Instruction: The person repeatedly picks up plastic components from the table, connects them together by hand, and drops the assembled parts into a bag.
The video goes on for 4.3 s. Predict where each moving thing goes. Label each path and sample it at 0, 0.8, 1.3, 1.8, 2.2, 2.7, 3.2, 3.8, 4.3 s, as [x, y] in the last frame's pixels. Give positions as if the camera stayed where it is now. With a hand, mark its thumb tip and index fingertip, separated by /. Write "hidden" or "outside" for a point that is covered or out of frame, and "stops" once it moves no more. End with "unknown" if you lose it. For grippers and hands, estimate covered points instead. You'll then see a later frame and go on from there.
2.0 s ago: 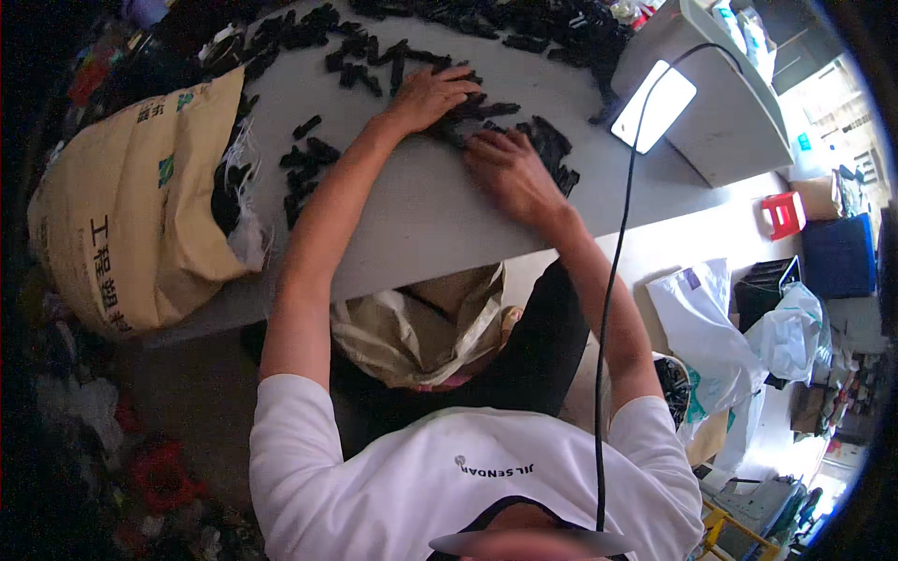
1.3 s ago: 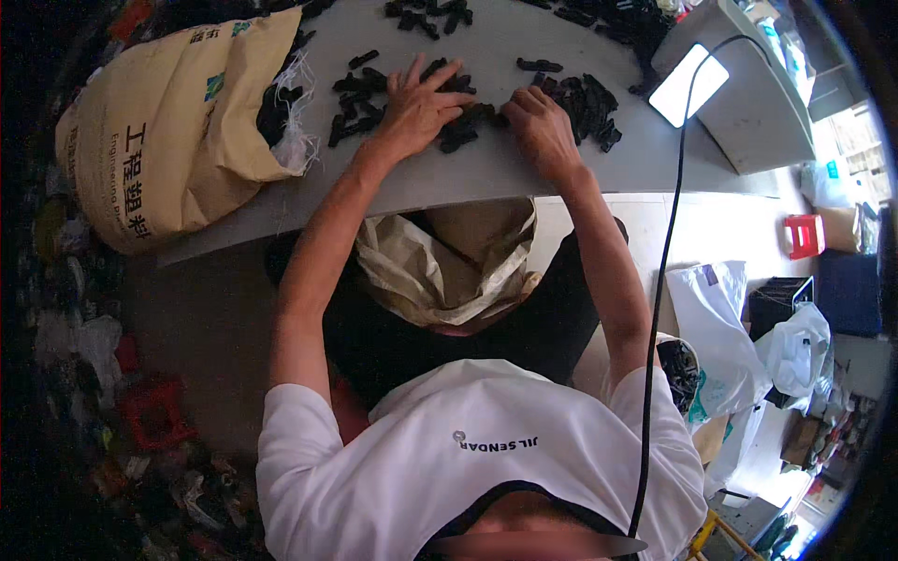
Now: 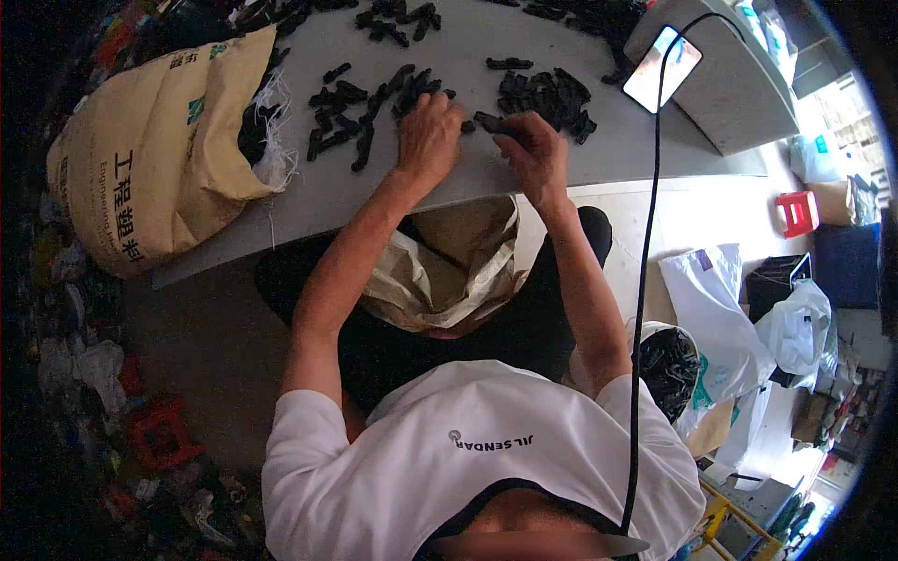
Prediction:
black plastic clip body: [460, 128] [443, 154] [448, 198] [453, 215] [448, 237] [437, 263] [437, 248] hidden hidden
black plastic clip insert: [491, 123] [483, 165] [478, 194] [482, 210] [477, 237] [466, 261] [465, 248] hidden hidden
black plastic clip body: [363, 149] [363, 149] [363, 149] [363, 149] [363, 149] [363, 149] [363, 149] [361, 144] [385, 151]
left hand: [448, 129]/[452, 112] [460, 147]/[461, 148] [466, 204]/[456, 180] [474, 228]/[464, 204] [466, 239]/[461, 221] [459, 268]/[449, 251] [453, 258]/[447, 244] [369, 155]/[355, 139] [373, 153]/[378, 145]
right hand: [498, 139]/[505, 129] [475, 170]/[480, 157] [480, 213]/[492, 198] [482, 230]/[491, 216] [469, 260]/[476, 224] [457, 282]/[463, 249] [455, 266]/[454, 241] [442, 178]/[436, 158] [453, 167]/[452, 158]

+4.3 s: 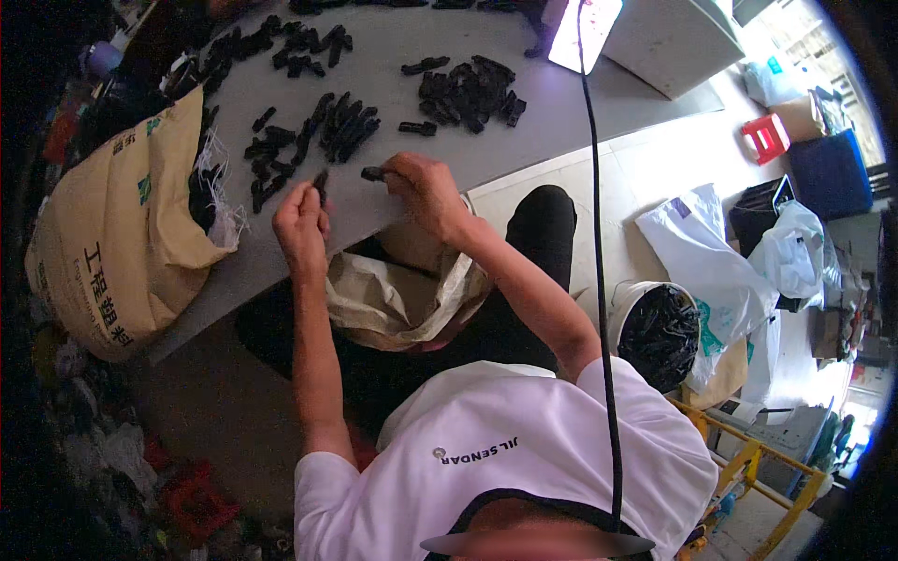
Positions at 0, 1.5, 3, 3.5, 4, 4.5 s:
black plastic clip body: [320, 185] [393, 221] [379, 263] [384, 279] hidden hidden
black plastic clip insert: [377, 174] [415, 217] [410, 254] [417, 269] hidden hidden
black plastic clip insert: [417, 128] [417, 128] [417, 128] [417, 128] [413, 137] [410, 146]
left hand: [312, 189]/[315, 180] [389, 207]/[409, 206] [402, 260]/[398, 250] [409, 275]/[400, 265] [367, 147]/[359, 132] [360, 159]/[354, 144]
right hand: [389, 183]/[387, 174] [433, 216]/[430, 206] [411, 269]/[410, 239] [419, 286]/[412, 257] [411, 136]/[412, 125] [413, 152]/[405, 137]

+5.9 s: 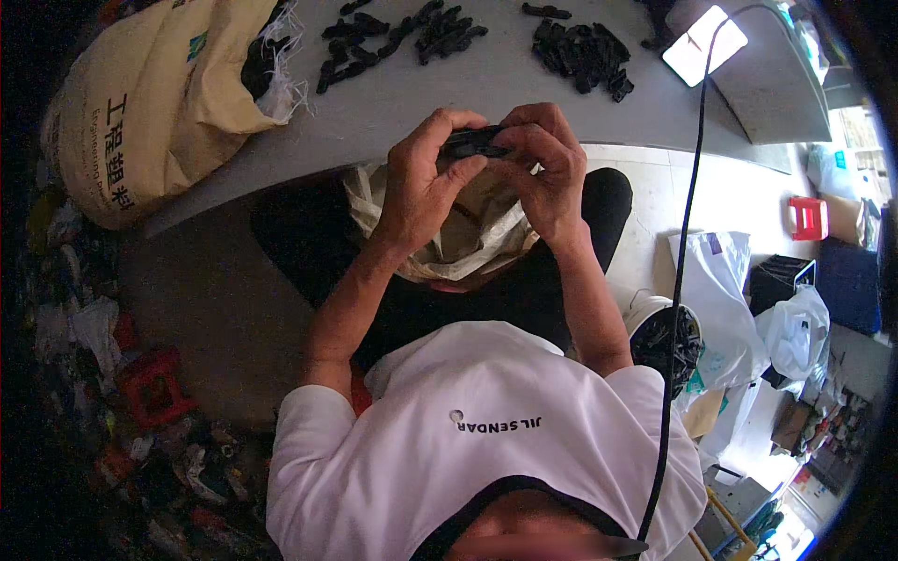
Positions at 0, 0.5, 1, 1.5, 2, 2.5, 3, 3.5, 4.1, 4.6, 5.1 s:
black plastic clip body: [460, 144] [461, 157] [455, 177] [455, 197] hidden hidden hidden hidden hidden hidden hidden
black plastic clip insert: [494, 140] [493, 154] [488, 178] [489, 194] hidden hidden hidden hidden hidden hidden hidden
black plastic clip body: hidden hidden hidden hidden hidden [484, 49] [475, 96] [470, 135] [469, 153] [458, 165] [460, 193]
black plastic clip insert: hidden hidden hidden hidden hidden [535, 60] [497, 101] [504, 134] [499, 152] [488, 169] [495, 200]
left hand: [486, 155]/[482, 123] [484, 167]/[473, 146] [478, 183]/[466, 165] [477, 203]/[462, 189] [467, 93]/[453, 70] [473, 56]/[474, 35] [479, 85]/[483, 85] [489, 141]/[480, 109] [489, 163]/[481, 130] [466, 169]/[465, 160] [471, 202]/[462, 185]
right hand: [495, 161]/[501, 144] [487, 177]/[499, 160] [475, 205]/[481, 168] [469, 223]/[483, 185] [483, 179]/[490, 165] [553, 70]/[554, 65] [516, 99]/[508, 104] [503, 151]/[517, 138] [494, 173]/[509, 156] [482, 185]/[496, 155] [474, 222]/[486, 195]

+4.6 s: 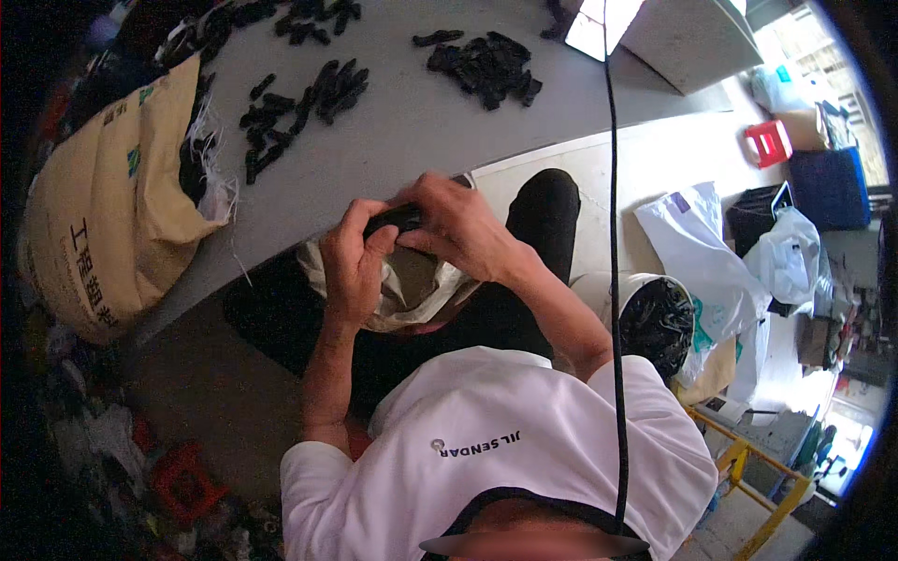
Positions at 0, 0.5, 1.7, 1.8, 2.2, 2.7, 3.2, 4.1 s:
black plastic clip body: [384, 220] [393, 246] hidden hidden hidden hidden hidden hidden
black plastic clip insert: [411, 216] [428, 242] hidden hidden hidden hidden hidden hidden
black plastic clip body: hidden hidden [353, 129] [361, 134] [373, 148] [354, 180] [366, 198] [382, 239]
black plastic clip insert: hidden hidden hidden hidden [391, 114] [390, 163] [392, 189] [407, 234]
left hand: [391, 223]/[391, 213] [405, 251]/[394, 238] [354, 134]/[350, 125] [346, 138]/[351, 133] [346, 139]/[364, 137] [366, 178]/[362, 158] [381, 199]/[376, 190] [334, 171]/[320, 154]
right hand: [410, 234]/[414, 201] [415, 269]/[418, 240] [406, 73]/[403, 67] [394, 89]/[392, 82] [402, 117]/[402, 105] [393, 182]/[402, 161] [394, 215]/[399, 185] [406, 249]/[403, 228]

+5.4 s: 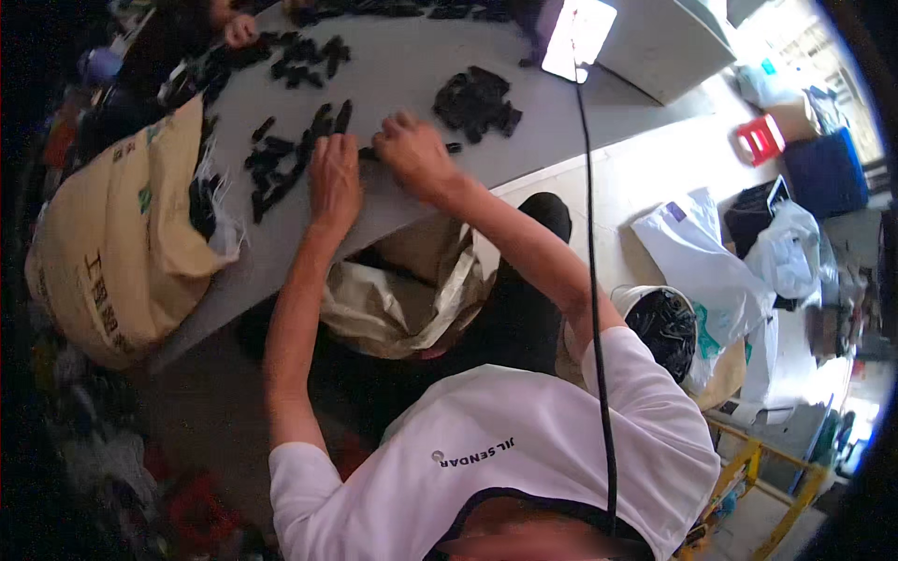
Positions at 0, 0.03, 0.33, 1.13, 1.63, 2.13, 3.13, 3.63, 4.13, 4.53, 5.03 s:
black plastic clip body: hidden hidden [320, 161] [359, 197] [363, 213] [371, 223] [378, 271] hidden hidden hidden hidden
black plastic clip insert: [452, 147] [452, 147] [452, 147] [416, 168] [404, 197] [406, 208] [413, 258] hidden hidden hidden hidden
black plastic clip body: [373, 153] [373, 152] [403, 155] [403, 155] [403, 155] [403, 155] [403, 155] [402, 157] [381, 161] [367, 177] [378, 206]
black plastic clip insert: hidden hidden hidden hidden hidden hidden hidden hidden hidden [443, 111] [415, 198]
black plastic clip insert: hidden hidden hidden hidden hidden hidden hidden hidden [408, 121] [389, 137] [389, 137]
left hand: [350, 154]/[350, 149] [352, 155]/[350, 150] [325, 160]/[315, 161] [370, 207]/[366, 186] [388, 219]/[380, 199] [394, 228]/[389, 209] [393, 270]/[382, 256] [400, 176]/[383, 158] [387, 170]/[378, 156] [377, 182]/[380, 168] [397, 206]/[400, 193]
right hand: [394, 156]/[387, 147] [397, 156]/[389, 146] [448, 121]/[445, 110] [421, 173]/[419, 162] [397, 207]/[388, 191] [399, 217]/[404, 204] [403, 283]/[399, 249] [436, 188]/[441, 179] [434, 122]/[432, 113] [432, 119]/[437, 109] [413, 205]/[405, 192]

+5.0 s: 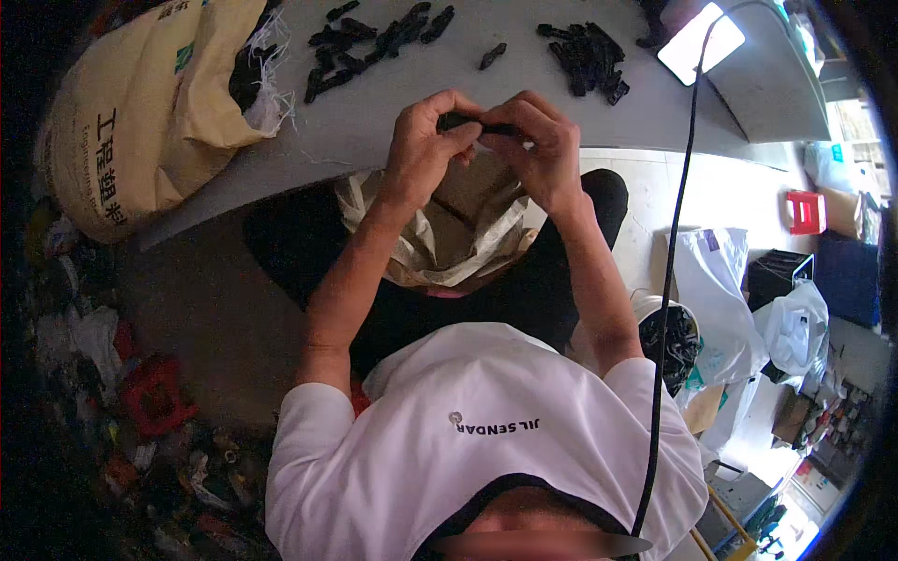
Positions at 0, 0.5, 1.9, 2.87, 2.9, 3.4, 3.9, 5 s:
black plastic clip body: [459, 123] [470, 146] hidden hidden hidden hidden hidden hidden
black plastic clip insert: [492, 55] [492, 55] [491, 59] [497, 99] [495, 100] [498, 120] [486, 138] [481, 197]
black plastic clip body: [438, 24] [438, 24] hidden [447, 86] [447, 88] [451, 112] [455, 139] [448, 197]
left hand: [478, 130]/[485, 119] [492, 158]/[481, 131] [448, 31]/[440, 21] [441, 76]/[458, 70] [444, 77]/[460, 74] [468, 104]/[475, 109] [472, 146]/[466, 120] [463, 203]/[453, 187]
right hand: [495, 135]/[493, 119] [495, 163]/[509, 149] [505, 69]/[496, 55] [510, 111]/[514, 99] [508, 112]/[512, 101] [483, 124]/[486, 114] [478, 161]/[499, 148] [462, 221]/[470, 186]

